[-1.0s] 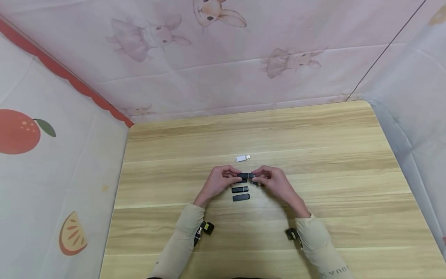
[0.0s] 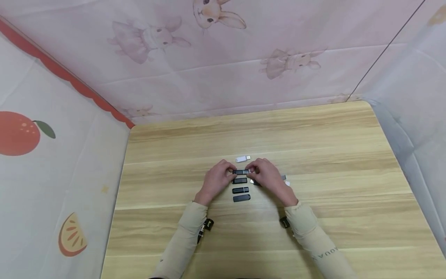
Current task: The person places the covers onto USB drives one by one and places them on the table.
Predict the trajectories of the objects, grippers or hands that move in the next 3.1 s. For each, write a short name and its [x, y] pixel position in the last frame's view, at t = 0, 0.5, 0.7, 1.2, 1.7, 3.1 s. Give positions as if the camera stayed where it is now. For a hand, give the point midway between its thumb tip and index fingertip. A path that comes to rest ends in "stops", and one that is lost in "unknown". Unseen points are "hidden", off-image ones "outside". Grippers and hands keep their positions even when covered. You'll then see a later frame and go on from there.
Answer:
left hand: [233, 173] [232, 165] [233, 161] [235, 158] stops
right hand: [243, 172] [255, 169] [264, 169] [279, 175] [285, 186] [279, 187]

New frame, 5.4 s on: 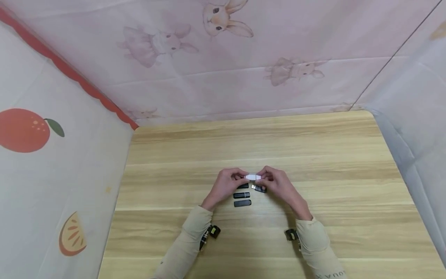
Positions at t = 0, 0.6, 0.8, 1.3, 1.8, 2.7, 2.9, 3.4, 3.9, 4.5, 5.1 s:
white USB drive: [252, 177] [238, 164] stops
white USB cap: [259, 177] [244, 165] stops
gray USB drive: [259, 188] [259, 188] [259, 188] [259, 188] [263, 189] [266, 185] [266, 185] [261, 179] [261, 178] [262, 181] [261, 182]
gray USB cap: hidden hidden hidden [283, 182] [283, 181] [284, 181] [283, 181] [285, 181] [278, 180] [272, 183] [269, 183]
left hand: [246, 178] [232, 165] [232, 166] [241, 172] [262, 189] [261, 187] [259, 185] [255, 180] [255, 178] [254, 180] [254, 182]
right hand: [253, 180] [268, 172] [274, 172] [282, 178] [281, 182] [281, 183] [280, 183] [282, 181] [275, 183] [269, 185] [265, 185]

